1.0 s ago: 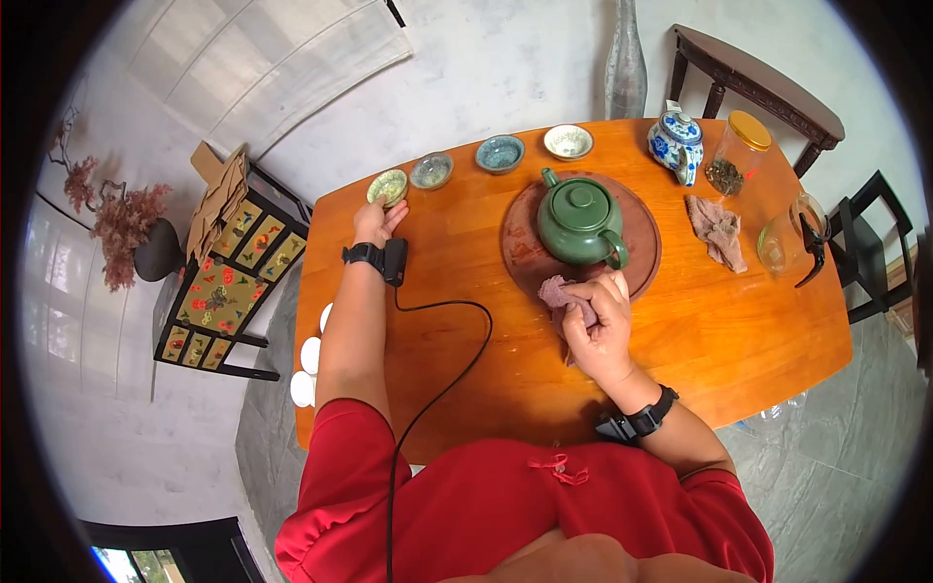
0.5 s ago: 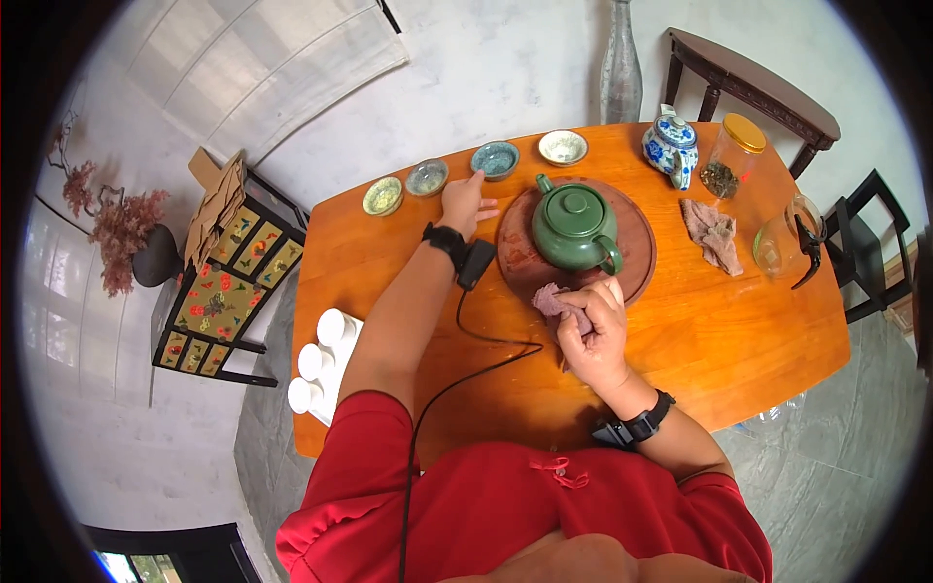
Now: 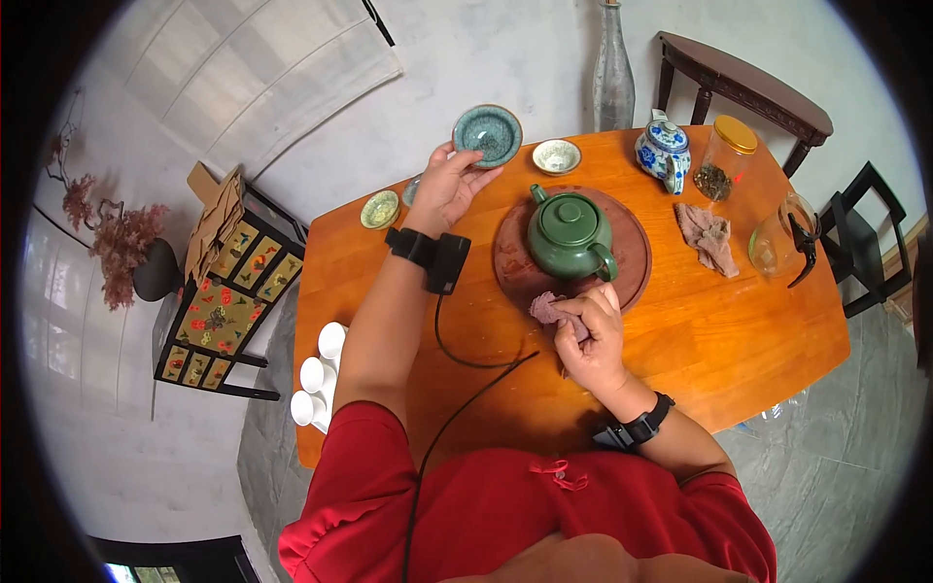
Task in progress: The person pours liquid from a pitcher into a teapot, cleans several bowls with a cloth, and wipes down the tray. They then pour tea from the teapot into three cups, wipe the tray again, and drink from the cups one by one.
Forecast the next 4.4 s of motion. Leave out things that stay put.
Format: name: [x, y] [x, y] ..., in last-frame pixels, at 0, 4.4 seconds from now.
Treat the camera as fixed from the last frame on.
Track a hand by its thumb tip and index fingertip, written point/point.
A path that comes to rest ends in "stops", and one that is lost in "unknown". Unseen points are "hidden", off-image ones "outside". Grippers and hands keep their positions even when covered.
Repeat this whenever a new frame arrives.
teal glazed bowl: [487, 136] [453, 165]
left hand: [477, 155]/[470, 146] [477, 185]/[461, 153]

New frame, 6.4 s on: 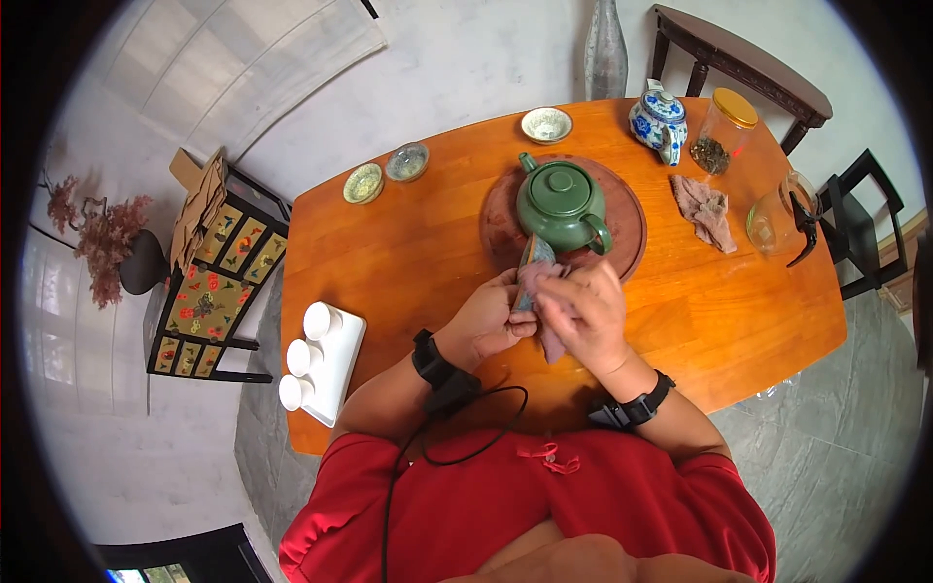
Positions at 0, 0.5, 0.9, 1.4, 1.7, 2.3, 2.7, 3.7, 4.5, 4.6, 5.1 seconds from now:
teal glazed bowl: [534, 265] [494, 242] [475, 173] [477, 139] stops
mauve cloth: [544, 294] [525, 324] [528, 314] [529, 312] [527, 313] [530, 313] [529, 319] [534, 319] stops
white rectangular tray: [332, 370] [332, 370] [332, 370] [332, 370] [332, 370] [332, 370] [332, 370] [343, 361] [381, 313] [390, 304] [425, 264]
small white teacup: [321, 322] [321, 322] [321, 322] [321, 322] [321, 322] [321, 322] [321, 322] [332, 312] [401, 273] [412, 263] [456, 221]
small white teacup: [303, 357] [303, 357] [303, 357] [303, 357] [303, 357] [303, 357] [303, 357] [299, 358] [348, 296] [360, 284] [402, 239]
small white teacup: [294, 392] [294, 392] [294, 392] [294, 392] [294, 392] [294, 392] [294, 392] [296, 387] [324, 313] [333, 300] [370, 256]
left hand: [528, 282]/[538, 272] [492, 249]/[498, 241] [472, 188]/[480, 185] [472, 145]/[476, 149] [468, 149]/[467, 161] [495, 302]/[495, 296] [512, 344]/[516, 334] [309, 406]/[292, 396] [327, 328]/[321, 324] [337, 315]/[331, 311] [365, 275]/[363, 270]
right hand: [543, 303]/[544, 286] [516, 316]/[513, 306] [523, 305]/[524, 294] [527, 304]/[528, 292] [526, 303]/[528, 293] [531, 291]/[533, 281] [538, 287]/[540, 278] [538, 281]/[534, 278] [522, 301]/[528, 292] [522, 302]/[528, 292] [525, 296]/[533, 285]

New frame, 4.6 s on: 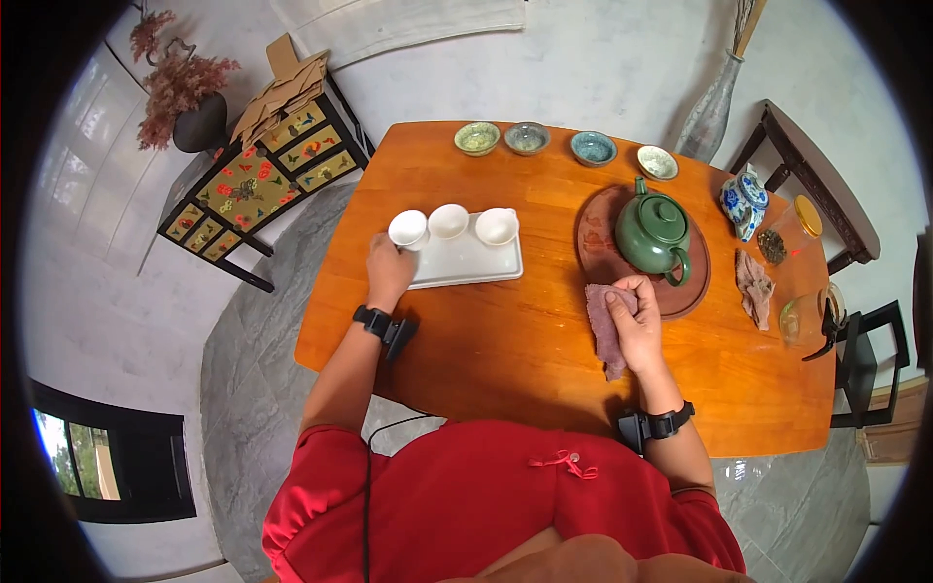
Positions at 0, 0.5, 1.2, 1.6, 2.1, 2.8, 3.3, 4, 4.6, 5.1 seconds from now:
mauve cloth: [605, 325] [609, 320] [605, 309] [614, 300] [603, 314] [611, 308] [610, 306] [607, 304] [597, 321] [592, 330]
white rectangular tray: [462, 255] [515, 232] [539, 222] stops
small white teacup: [496, 227] [553, 208] [558, 214] [563, 212] [589, 311] [578, 222] [560, 206] stops
small white teacup: [449, 223] [507, 200] [517, 196] [517, 196] [517, 196] [517, 196] [534, 228] [559, 279] [583, 320] [579, 306]
small white teacup: [408, 229] [464, 204] [476, 194] stops
left hand: [407, 244]/[401, 238] [452, 218]/[450, 214] [482, 209]/[475, 179] [559, 235]/[561, 195] [583, 316]/[610, 277] [582, 244]/[579, 200] [563, 236]/[558, 187] [559, 306]/[568, 261] [575, 333]/[596, 282] [572, 325]/[591, 274]
right hand: [608, 296]/[616, 290] [612, 292]/[621, 286] [603, 300]/[608, 280] [616, 289]/[622, 276] [591, 321]/[597, 299] [605, 303]/[616, 293] unknown

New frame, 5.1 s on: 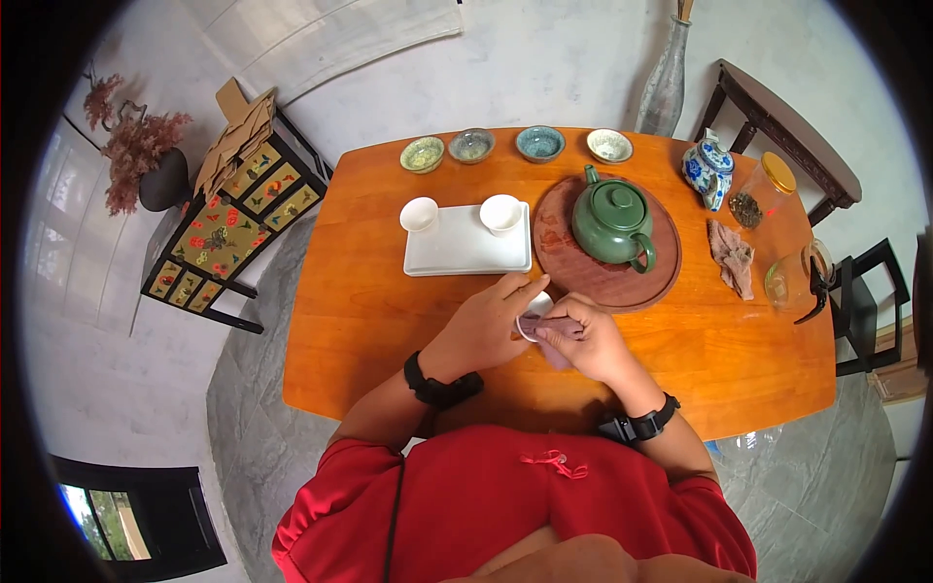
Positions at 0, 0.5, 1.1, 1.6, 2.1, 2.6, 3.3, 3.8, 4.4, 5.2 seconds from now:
mauve cloth: [555, 335] [552, 324] [552, 323] [551, 320] [556, 316] [550, 344] [551, 349] [559, 343] [561, 328] [550, 336]
small white teacup: [532, 316] [449, 207] [460, 215] stops
small white teacup: [420, 216] hidden hidden [421, 217] [496, 299] [529, 352] [524, 357] [527, 346] [513, 292] [533, 347]
left hand: [534, 333]/[545, 279] [460, 225]/[450, 184] [468, 234]/[461, 201] [435, 239]/[420, 194] [504, 318]/[496, 265] [525, 380]/[534, 345] [523, 371]/[539, 352] [526, 377]/[537, 342] [516, 324]/[503, 271] [528, 368]/[545, 322]
right hand: [550, 332]/[553, 320] [553, 320]/[559, 313] [552, 320]/[556, 312] [551, 320]/[556, 311] [552, 322]/[563, 303] [550, 344]/[539, 333] [545, 356]/[537, 344] [541, 338]/[543, 326] [569, 304]/[566, 296] [547, 326]/[545, 307]

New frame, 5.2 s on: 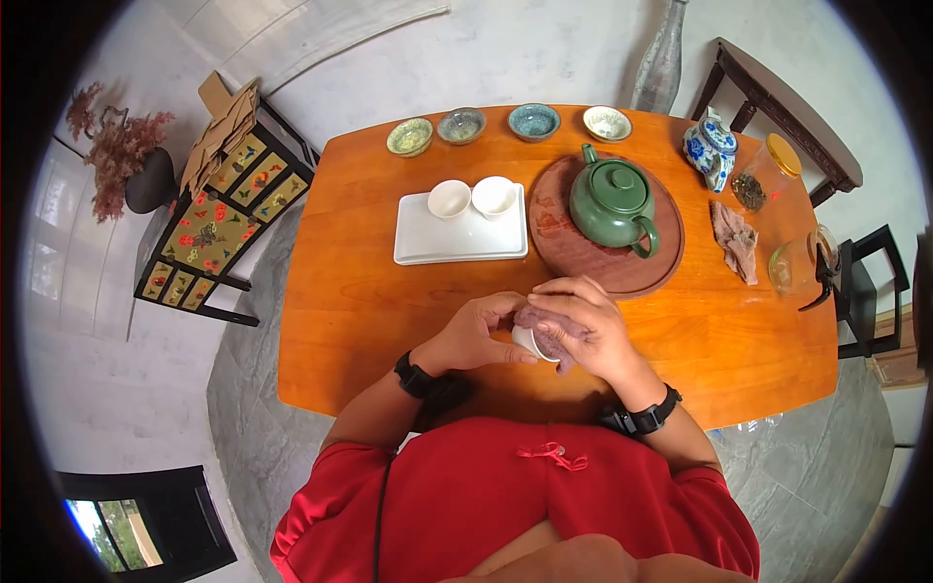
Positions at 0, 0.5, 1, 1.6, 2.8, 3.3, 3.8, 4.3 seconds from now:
mauve cloth: [550, 329] [556, 316] [556, 312] [554, 312] [552, 312] [553, 313] [555, 311] [574, 295]
small white teacup: [532, 341] [493, 276] [394, 206] [406, 211] stops
left hand: [527, 362]/[544, 312] [489, 292]/[476, 252] [416, 215]/[387, 190] [434, 227]/[404, 175] [502, 211]/[493, 179] [503, 214]/[489, 208] [510, 219]/[501, 188] [480, 396]/[477, 413]
right hand: [546, 318]/[544, 299] [556, 309]/[553, 289] [560, 304]/[557, 282] [558, 306]/[555, 285] [558, 308]/[555, 287] [558, 308]/[555, 287] [560, 310]/[558, 283] [579, 294]/[580, 269]

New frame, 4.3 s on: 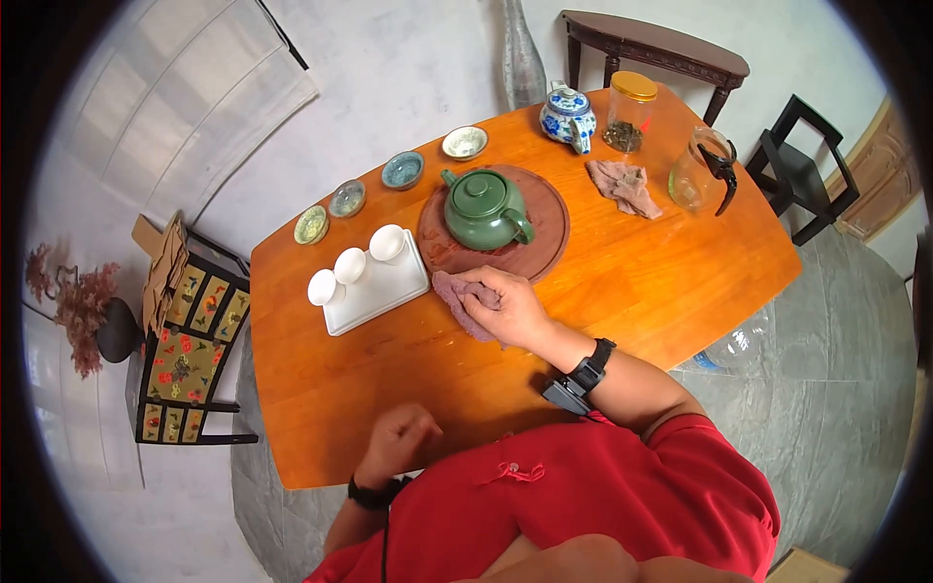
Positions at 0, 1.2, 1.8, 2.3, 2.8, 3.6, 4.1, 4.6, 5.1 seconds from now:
mauve cloth: [464, 302] [472, 292] [471, 296] [473, 298] [475, 297] [467, 295] [462, 297] [477, 283] [629, 248]
left hand: [423, 418]/[429, 434] [451, 531]/[448, 536] [471, 576]/[472, 573] [399, 559]/[403, 542] [365, 559]/[392, 528] [465, 544]/[469, 536] [470, 543]/[470, 534] [449, 541]/[447, 530] [445, 501]/[450, 474]
right hand: [468, 299]/[459, 278] [466, 283]/[464, 269] [464, 287]/[460, 274] [465, 287]/[459, 274] [464, 284]/[461, 271] [463, 291]/[461, 274] [467, 295]/[461, 278] [477, 275]/[473, 258] [625, 199]/[635, 174]

